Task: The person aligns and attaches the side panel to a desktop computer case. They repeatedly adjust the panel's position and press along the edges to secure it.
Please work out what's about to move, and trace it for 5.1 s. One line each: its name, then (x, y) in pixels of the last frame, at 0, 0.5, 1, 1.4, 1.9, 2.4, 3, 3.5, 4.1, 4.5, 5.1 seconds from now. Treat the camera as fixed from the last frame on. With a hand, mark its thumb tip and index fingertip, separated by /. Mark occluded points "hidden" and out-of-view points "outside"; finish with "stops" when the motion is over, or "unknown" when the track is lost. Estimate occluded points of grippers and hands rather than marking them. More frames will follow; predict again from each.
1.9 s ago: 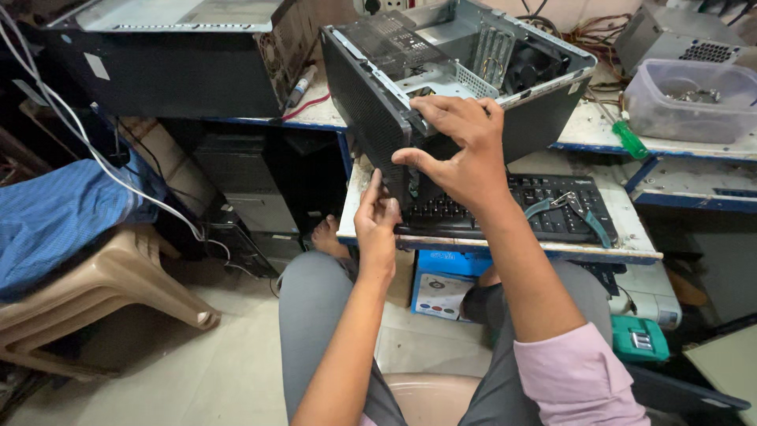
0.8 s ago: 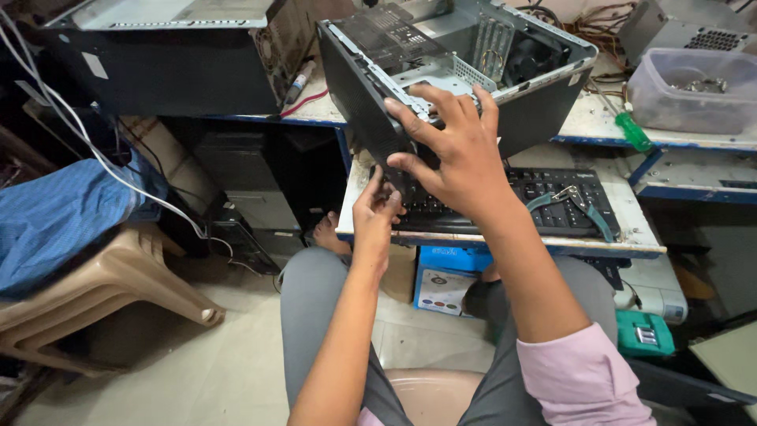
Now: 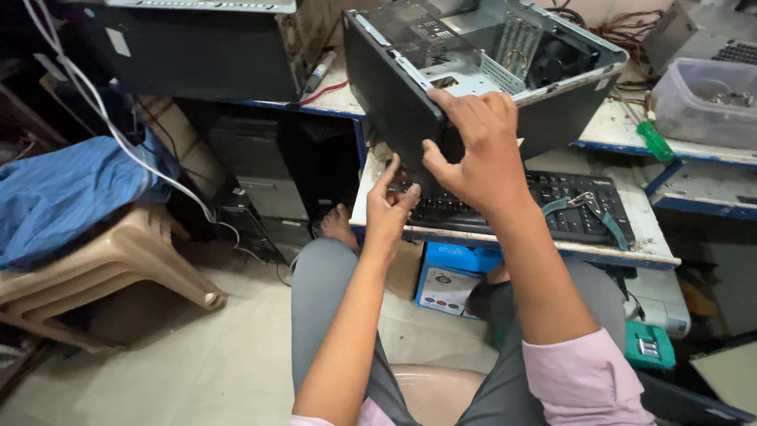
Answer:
open black desktop computer case: (487, 78) (498, 67) (509, 68) (522, 54) (529, 40) (514, 46) (472, 65) (491, 68) (494, 66) (498, 64) (509, 62)
black plastic case panel: (393, 101) (390, 102) (400, 100) (380, 91) (383, 92) (388, 92) (376, 96) (371, 119) stops
left hand: (420, 191)/(398, 158) (382, 77)/(420, 99) (399, 63)/(415, 76) (371, 13)/(338, 18) unknown
right hand: (426, 148)/(433, 91) (419, 151)/(425, 90) (412, 168)/(446, 83) (413, 167)/(460, 66) (427, 166)/(459, 70) (421, 174)/(430, 86) (407, 190)/(428, 99) (441, 147)/(465, 105) stops

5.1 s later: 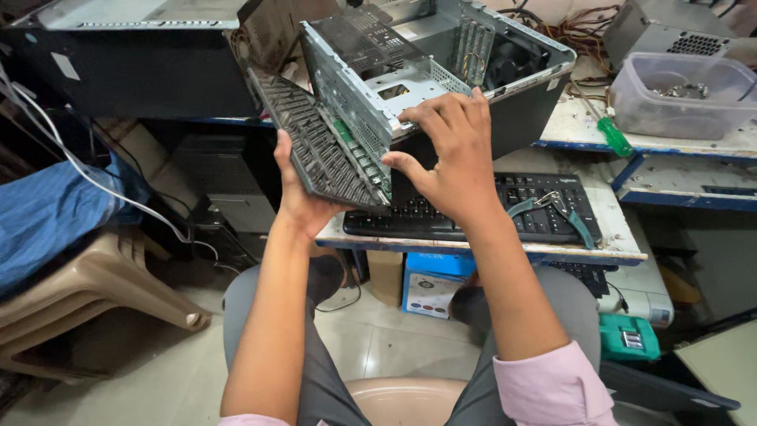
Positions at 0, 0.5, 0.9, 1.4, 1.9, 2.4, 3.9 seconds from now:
black plastic case panel: (319, 142) (317, 142) (322, 134) (339, 110) (338, 114) (317, 142) (311, 156)
left hand: (271, 134)/(345, 126) (269, 133)/(344, 126) (284, 122)/(359, 126) (332, 77)/(387, 115) (327, 88)/(383, 125) (274, 132)/(330, 119) (272, 155)/(314, 127)
right hand: (385, 159)/(404, 119) (382, 158)/(402, 118) (383, 160)/(403, 120) (390, 150)/(399, 117) (379, 170)/(402, 121) (390, 151)/(402, 116) (380, 167)/(411, 134)

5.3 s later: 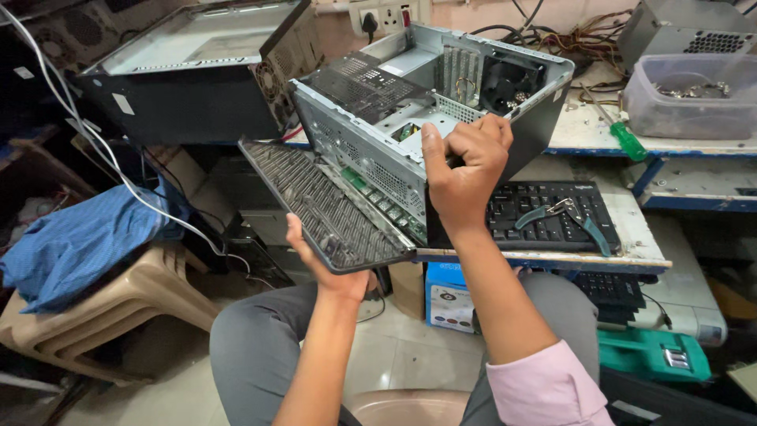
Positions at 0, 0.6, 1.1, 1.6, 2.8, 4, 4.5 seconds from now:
left hand: (287, 215)/(327, 182) (275, 213)/(314, 179) (281, 214)/(322, 183) (288, 213)/(325, 180) (291, 238)/(331, 204) (296, 223)/(336, 195) (295, 222)/(336, 195)

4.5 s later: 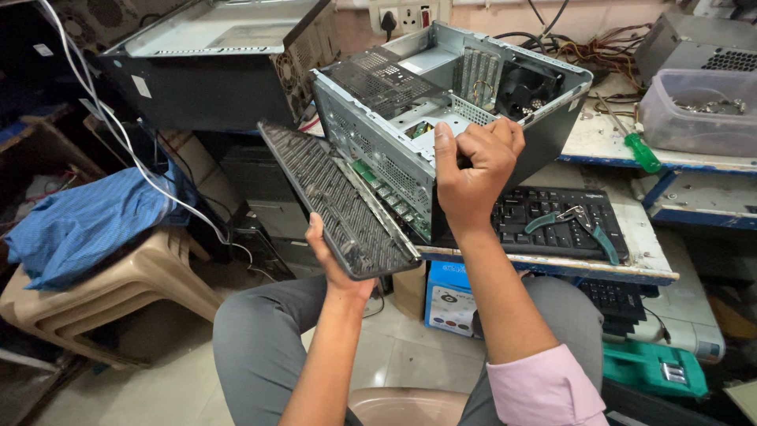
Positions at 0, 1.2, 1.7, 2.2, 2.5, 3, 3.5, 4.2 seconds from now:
black plastic case panel: (337, 201) (340, 196) (343, 190) (349, 190) (344, 195) (344, 189) (338, 196) (354, 166)
left hand: (311, 215)/(351, 191) (310, 202)/(352, 187) (309, 186)/(353, 165) (311, 192)/(355, 166) (308, 199)/(352, 167) (313, 186)/(351, 156) (305, 202)/(341, 167) (344, 153)/(384, 141)

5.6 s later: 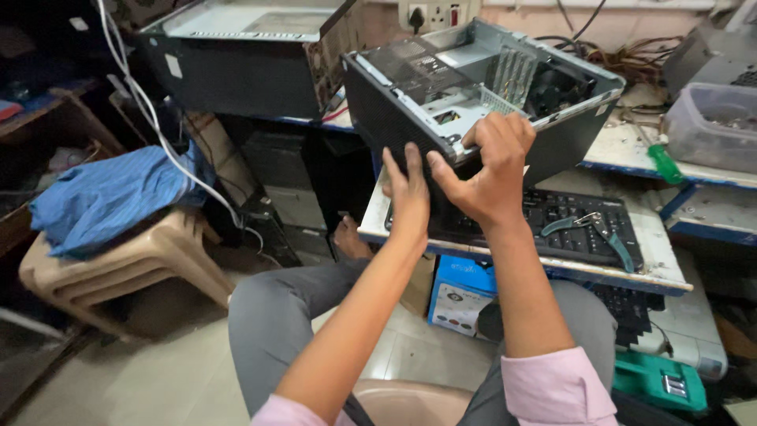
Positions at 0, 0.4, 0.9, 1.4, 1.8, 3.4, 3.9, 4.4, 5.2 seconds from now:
open black desktop computer case: (485, 109) (475, 105) (478, 107) (477, 109) (459, 117) (471, 113) (474, 110) (470, 113) (464, 104)
left hand: (412, 150)/(387, 152) (385, 110)/(370, 80) (378, 96)/(355, 74) (420, 146)/(375, 101) (462, 215)/(400, 151) (453, 198)/(397, 137) stops
right hand: (432, 158)/(474, 154) (428, 161)/(471, 156) (430, 161)/(471, 159) (418, 162)/(466, 145) (416, 176)/(461, 146) unknown

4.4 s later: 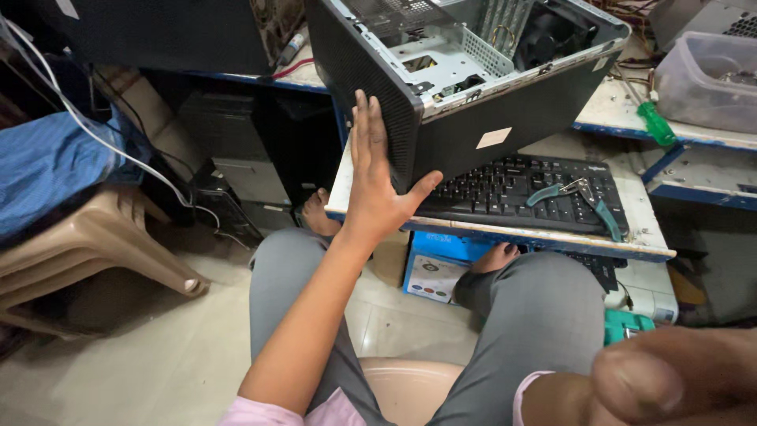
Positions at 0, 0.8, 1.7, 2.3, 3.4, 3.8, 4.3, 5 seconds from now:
open black desktop computer case: (464, 65) (459, 52) (468, 62) (456, 61) (417, 53) (419, 56) (430, 58) (459, 49)
black plastic case panel: (361, 85) (364, 82) (352, 62) (345, 64) (308, 51) (308, 56) (318, 62) (361, 64)
left hand: (442, 177)/(370, 101) (440, 178)/(373, 102) (392, 171)/(349, 86) (377, 146)/(344, 94) (312, 117)/(307, 107) (315, 120)/(309, 110) (322, 125)/(316, 114) (368, 157)/(368, 149)
right hand: (606, 414)/outside (391, 135)/(418, 51) (359, 132)/(378, 56) (563, 35)/(624, 4) (562, 82)/(548, 94) (540, 80)/(536, 101) (553, 68)/(543, 96) (604, 52)/(580, 72)

